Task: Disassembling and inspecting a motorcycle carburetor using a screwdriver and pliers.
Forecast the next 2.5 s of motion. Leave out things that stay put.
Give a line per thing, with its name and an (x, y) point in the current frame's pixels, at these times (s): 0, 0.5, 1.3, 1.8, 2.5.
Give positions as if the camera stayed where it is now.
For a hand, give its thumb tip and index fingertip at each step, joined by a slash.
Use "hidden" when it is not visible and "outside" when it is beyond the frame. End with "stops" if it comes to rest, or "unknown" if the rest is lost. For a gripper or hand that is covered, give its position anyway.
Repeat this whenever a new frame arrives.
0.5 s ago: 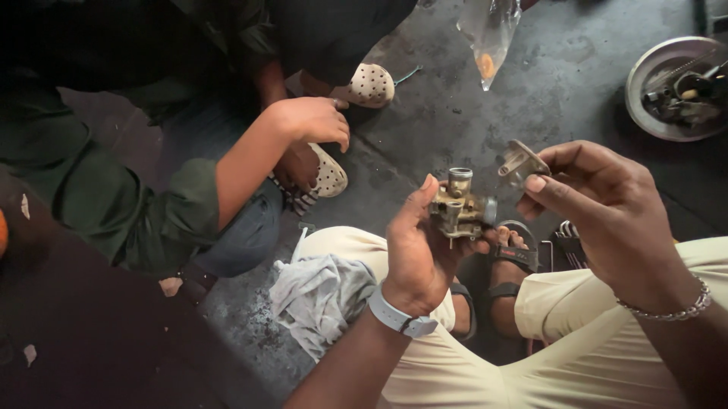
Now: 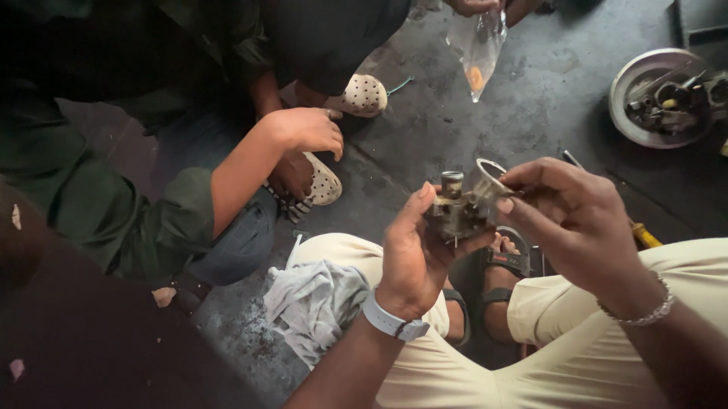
metal carburetor body: (456, 212) (447, 209) (442, 214) (428, 219) (486, 229)
metal carburetor float bowl: (491, 185) (504, 175) (506, 186) (506, 198) (504, 205)
left hand: (420, 186)/(456, 185) (403, 187)/(445, 185) (403, 192)/(440, 197) (395, 197)/(414, 193) (444, 269)/(412, 154)
right hand: (503, 208)/(501, 191) (514, 199)/(517, 185) (497, 212)/(517, 158) (504, 216)/(493, 172) (498, 180)/(482, 189)

